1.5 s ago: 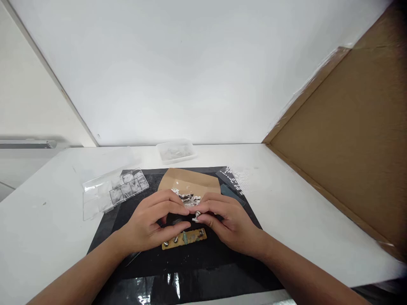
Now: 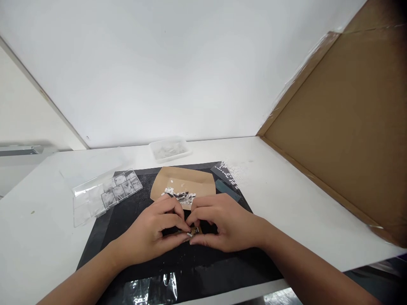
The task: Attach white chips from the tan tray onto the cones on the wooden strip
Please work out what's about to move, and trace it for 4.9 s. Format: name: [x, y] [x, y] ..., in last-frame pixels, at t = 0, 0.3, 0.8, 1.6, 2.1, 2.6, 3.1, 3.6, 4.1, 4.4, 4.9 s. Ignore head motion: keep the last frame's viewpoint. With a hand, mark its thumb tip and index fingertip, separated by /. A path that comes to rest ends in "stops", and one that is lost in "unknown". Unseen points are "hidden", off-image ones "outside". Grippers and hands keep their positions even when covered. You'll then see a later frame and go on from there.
left hand: [186, 233]/[190, 232] [187, 234]/[191, 233] [183, 238]/[182, 227] [181, 248]/[180, 230] [180, 248]/[179, 232] [180, 244]/[179, 233] [183, 253]/[179, 233] [176, 213]/[176, 216] [147, 188]/[156, 162] [113, 173]/[73, 148] [84, 165]/[46, 155]
right hand: [193, 243]/[193, 230] [190, 239]/[189, 231] [189, 240]/[188, 234] [187, 239]/[190, 232] [191, 237]/[191, 231] [193, 234]/[194, 233] [195, 241]/[194, 227] [222, 165]/[223, 171] [231, 163]/[227, 154] [232, 171]/[218, 154] [131, 188]/[130, 185]

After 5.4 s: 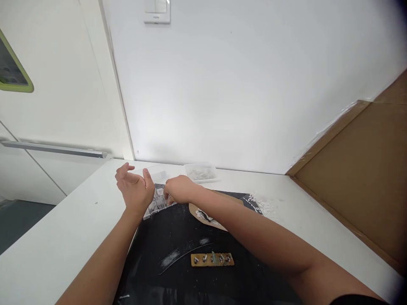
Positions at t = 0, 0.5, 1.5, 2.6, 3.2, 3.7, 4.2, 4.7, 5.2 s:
tan paper tray: [207, 217] [207, 217] [207, 217] [207, 217] [207, 217] [207, 217] [207, 217] [207, 217] [206, 191]
black nail file: [183, 255] [183, 255] [183, 255] [183, 255] [183, 255] [183, 255] [183, 255] [187, 252] [183, 202]
clear nail tip: hidden hidden [211, 210] [217, 216] [218, 221] [228, 203] [231, 199] [227, 201] [225, 203]
left hand: [145, 173]/[131, 163] [146, 173]/[133, 163] [207, 216]/[212, 214] [211, 216]/[217, 214] [214, 220]/[218, 222] [202, 215]/[200, 216] [184, 250]/[175, 259] [177, 250]/[172, 258] [174, 203]/[170, 205]
right hand: [168, 205]/[168, 200] [170, 202]/[170, 199] [211, 207]/[215, 209] [219, 216]/[224, 222] [219, 220]/[216, 220] [233, 204]/[230, 208] [235, 199]/[231, 205] [231, 202]/[228, 204] [227, 204]/[227, 206]

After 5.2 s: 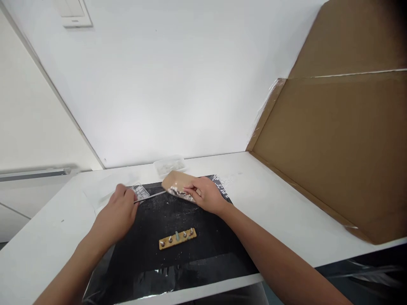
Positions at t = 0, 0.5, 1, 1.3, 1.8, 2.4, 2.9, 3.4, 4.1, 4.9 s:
tan paper tray: [179, 184] [187, 179] [191, 183] [193, 183] [183, 195] [179, 196] [178, 193] [180, 195] [177, 196] [173, 195]
black nail file: [148, 198] [164, 176] [177, 171] [186, 175] [182, 190] [180, 185] [166, 177] [171, 192] [176, 187] [174, 188]
clear nail tip: [184, 190] [185, 189] [200, 172] [201, 171] [200, 172] [200, 173] [200, 174] [205, 171] [184, 186] [181, 185]
left hand: [137, 202]/[135, 204] [149, 187]/[157, 172] [165, 183]/[180, 179] [175, 182]/[173, 186] [172, 207]/[172, 206] [171, 191]/[173, 185] [161, 189]/[164, 173] [167, 206]/[167, 210] [174, 197]/[180, 198] [176, 193]/[180, 201]
right hand: [185, 190]/[186, 192] [187, 188]/[189, 191] [201, 172]/[203, 176] [202, 171]/[203, 175] [202, 172]/[203, 176] [194, 184]/[196, 186] [201, 174]/[203, 178] [206, 170]/[208, 174] [189, 185]/[189, 190] [183, 184]/[187, 191]

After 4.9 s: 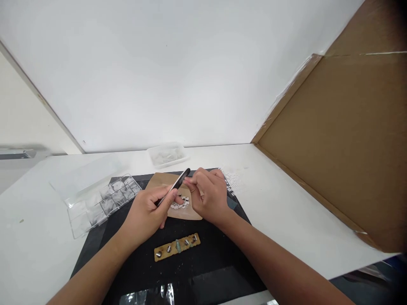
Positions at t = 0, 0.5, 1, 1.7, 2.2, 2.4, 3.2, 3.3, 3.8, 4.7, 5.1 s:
clear nail tip: [184, 181] [177, 189] [177, 185] [176, 183] [175, 185] [178, 177] [178, 183] [183, 173] [182, 172] [183, 173] [179, 184]

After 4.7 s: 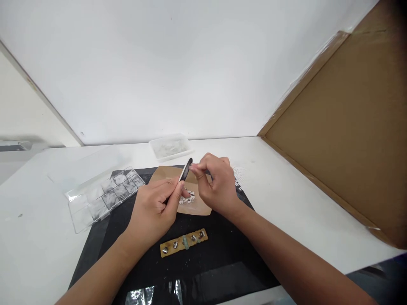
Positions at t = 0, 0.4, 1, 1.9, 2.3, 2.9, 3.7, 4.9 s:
black nail file: [182, 175] [182, 177] [183, 176] [148, 172] [149, 175] hidden hidden hidden
clear nail tip: [190, 167] [185, 179] [185, 177] [187, 185] [185, 187] [184, 189] [188, 194] [193, 228]
left hand: [183, 186]/[187, 198] [182, 187]/[186, 199] [178, 190]/[185, 173] [152, 176]/[147, 172] [150, 179]/[146, 178] [163, 177]/[164, 180] [187, 189]/[182, 175] [175, 184]/[169, 195]
right hand: [191, 170]/[197, 181] [191, 171]/[198, 182] [189, 174]/[196, 185] [188, 186]/[196, 188] [188, 187]/[193, 188] [187, 190]/[196, 192] [192, 190]/[201, 199] [192, 250]/[195, 225]

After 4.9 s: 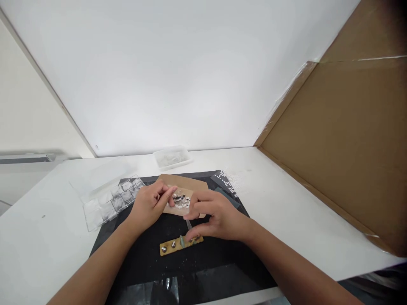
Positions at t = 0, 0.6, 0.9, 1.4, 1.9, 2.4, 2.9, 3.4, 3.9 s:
clear nail tip: [189, 225] [190, 236] stops
left hand: [174, 188]/[169, 198] [160, 186]/[155, 160] [159, 186]/[138, 159] [159, 188]/[145, 161] [163, 192]/[155, 171] [165, 193]/[159, 176] [166, 193]/[159, 177] [176, 197]/[179, 191] [174, 225]/[192, 211]
right hand: [187, 244]/[190, 223] [191, 258]/[190, 233] [191, 258]/[189, 234] [190, 257]/[188, 235] [189, 257]/[189, 235] [190, 256]/[188, 233] [191, 252]/[188, 234] [196, 244]/[195, 228] [210, 240]/[194, 234]

